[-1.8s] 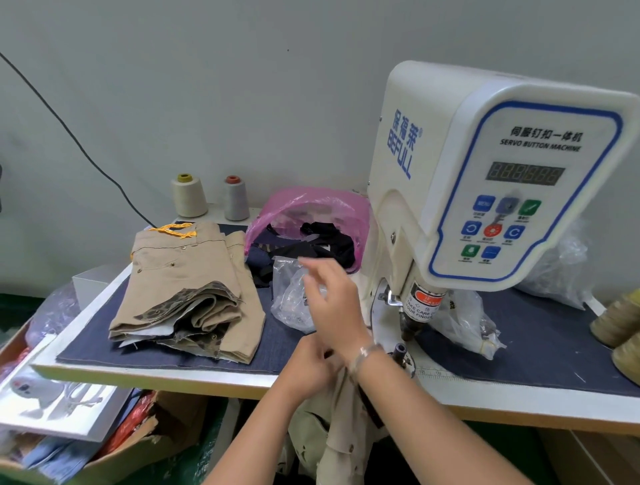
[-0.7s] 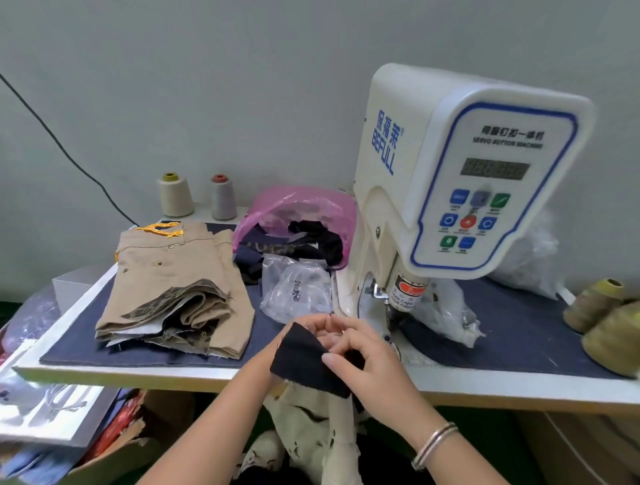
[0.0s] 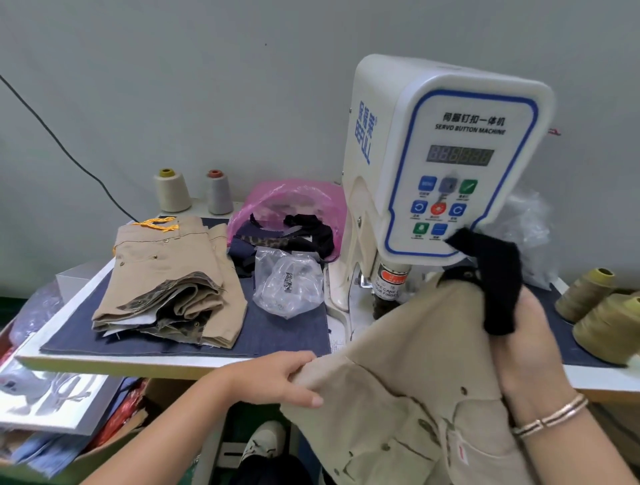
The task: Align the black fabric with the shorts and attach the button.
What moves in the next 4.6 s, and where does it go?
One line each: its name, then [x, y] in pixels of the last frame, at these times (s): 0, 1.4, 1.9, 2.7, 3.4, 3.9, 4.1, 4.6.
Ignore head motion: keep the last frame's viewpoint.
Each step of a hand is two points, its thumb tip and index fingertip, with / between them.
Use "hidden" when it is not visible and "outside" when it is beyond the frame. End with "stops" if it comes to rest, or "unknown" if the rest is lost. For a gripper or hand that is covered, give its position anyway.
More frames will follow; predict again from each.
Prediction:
khaki shorts with black fabric trim: [420, 385] [380, 399] [365, 425] [364, 420] [364, 421] [367, 414] [361, 399] [349, 396]
left hand: [324, 404]/[323, 386] [354, 348]/[353, 370] [385, 316]/[389, 369] [366, 356]/[362, 344] [342, 365]/[327, 348] [339, 352]/[332, 353] [331, 334]/[329, 337] [318, 325]/[325, 321]
right hand: [495, 273]/[460, 262] [422, 324]/[425, 327] [365, 364]/[362, 360] [385, 372]/[366, 347] [383, 358]/[424, 359] [397, 348]/[409, 361] [385, 331]/[401, 347] [383, 322]/[380, 319]

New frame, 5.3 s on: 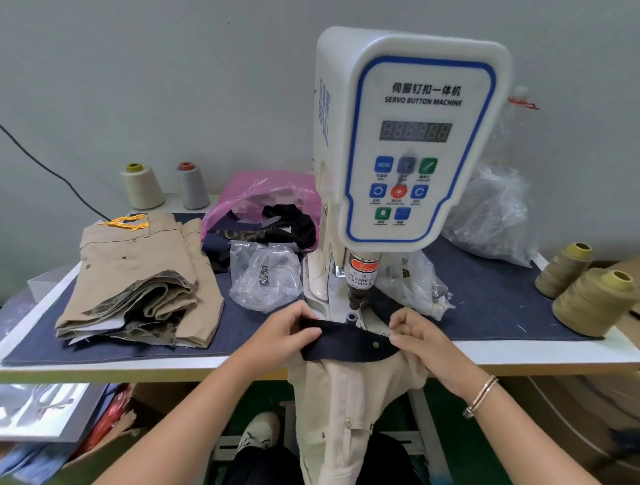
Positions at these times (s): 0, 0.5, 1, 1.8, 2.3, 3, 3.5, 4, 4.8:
khaki shorts with black fabric trim: [340, 400] [334, 403] [328, 402] [328, 405] [325, 410] [318, 409] [317, 402] [314, 398] [322, 411]
left hand: [317, 331]/[315, 330] [325, 336]/[321, 335] [326, 335]/[321, 334] [327, 335]/[321, 335] [327, 336]/[320, 337] [323, 339]/[319, 335] [323, 338]/[326, 332] [318, 336]/[320, 335] [324, 339]/[330, 328]
right hand: [389, 338]/[389, 333] [410, 268]/[408, 281] [407, 271]/[405, 277] [382, 291]/[379, 294] [353, 315]/[346, 317] [339, 327]/[316, 321] [281, 273]/[271, 276] [266, 270]/[264, 272] [272, 265]/[272, 272]

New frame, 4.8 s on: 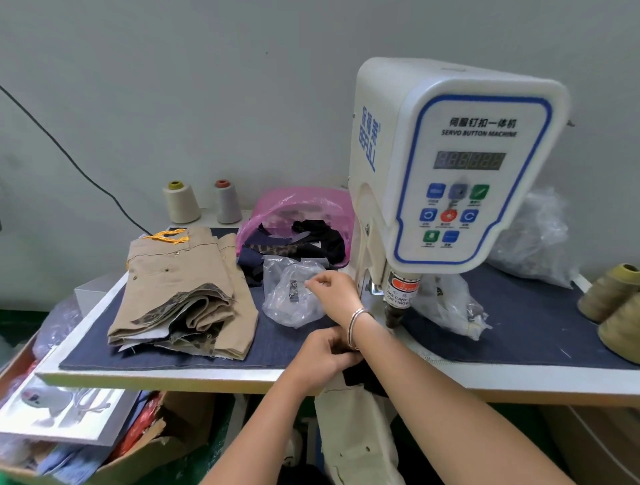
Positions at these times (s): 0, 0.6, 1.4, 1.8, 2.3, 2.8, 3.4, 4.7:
khaki shorts with black fabric trim: [357, 430] [359, 429] [366, 430] [392, 422] [400, 417] [400, 415] [386, 428] [415, 401]
small metal button stud: [306, 280] [391, 331] [386, 336] hidden hidden hidden hidden hidden
left hand: [358, 356]/[364, 346] [359, 359]/[357, 355] [375, 369]/[369, 364] [379, 353]/[366, 354] [372, 338]/[365, 348] [377, 332]/[371, 344] [372, 358]/[365, 364] [399, 320]/[413, 317]
right hand: [306, 280]/[306, 288] [392, 332]/[396, 339] [393, 362]/[384, 345] [413, 349]/[413, 361] [411, 333]/[400, 333] [413, 329]/[405, 326] [405, 363]/[399, 367] [476, 439]/[482, 406]

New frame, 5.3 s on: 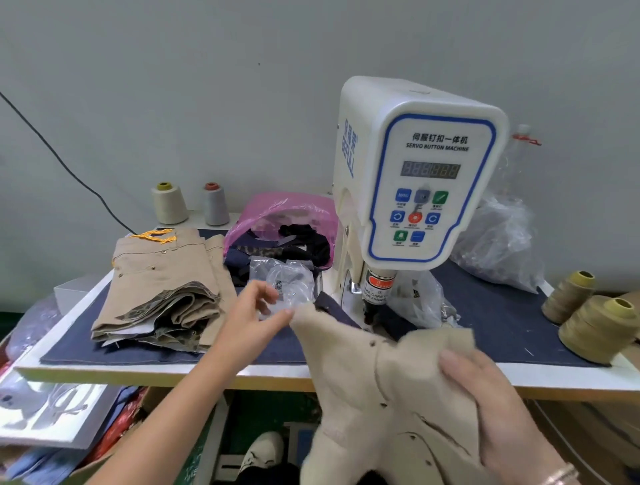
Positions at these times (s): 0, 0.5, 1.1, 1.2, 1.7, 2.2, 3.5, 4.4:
khaki shorts with black fabric trim: [390, 405] [296, 412] [316, 378] [318, 374] [351, 369] [244, 468] [125, 247] [143, 234]
left hand: [295, 309]/[283, 300] [356, 308]/[373, 309] [252, 277]/[216, 283] [240, 287]/[199, 285] [261, 278]/[248, 279] [312, 313]/[295, 319] [117, 238]/[87, 210] unknown
right hand: [461, 393]/[403, 351] [353, 356]/[315, 312] [413, 337]/[428, 351] [428, 326]/[447, 330] [452, 282]/[471, 274] [296, 272]/[284, 276] [176, 240]/[200, 202] unknown

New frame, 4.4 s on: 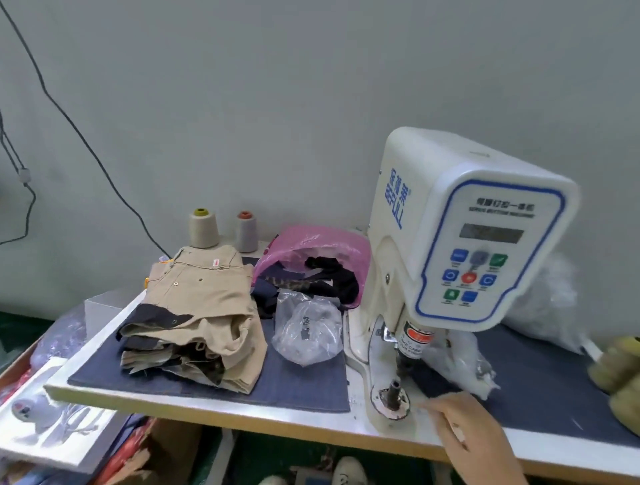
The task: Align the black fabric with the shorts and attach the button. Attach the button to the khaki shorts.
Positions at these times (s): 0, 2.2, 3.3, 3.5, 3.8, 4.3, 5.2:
khaki shorts with two large metal buttons: hidden [280, 398] [235, 364] [233, 377] [226, 369] stops

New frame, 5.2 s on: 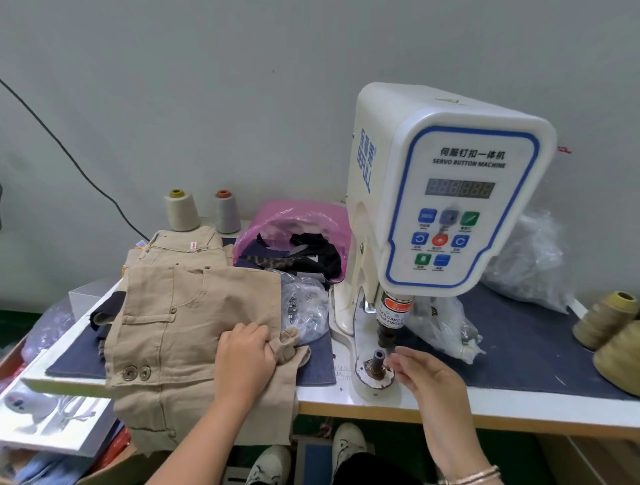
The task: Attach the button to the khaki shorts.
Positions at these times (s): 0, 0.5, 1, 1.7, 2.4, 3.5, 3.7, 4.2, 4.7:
small metal button stud: [388, 359] [386, 350] [375, 348] [378, 354] [378, 354] [378, 354] [378, 354] hidden hidden
small metal button cap: hidden hidden hidden hidden hidden [397, 339] [387, 347] stops
right hand: [395, 359]/[391, 351] [382, 349]/[383, 344] [375, 353]/[371, 357] [430, 299]/[430, 295] [431, 301]/[430, 303] [397, 340]/[393, 347] [384, 348]/[382, 360] [383, 346]/[373, 347] [384, 353]/[381, 345]

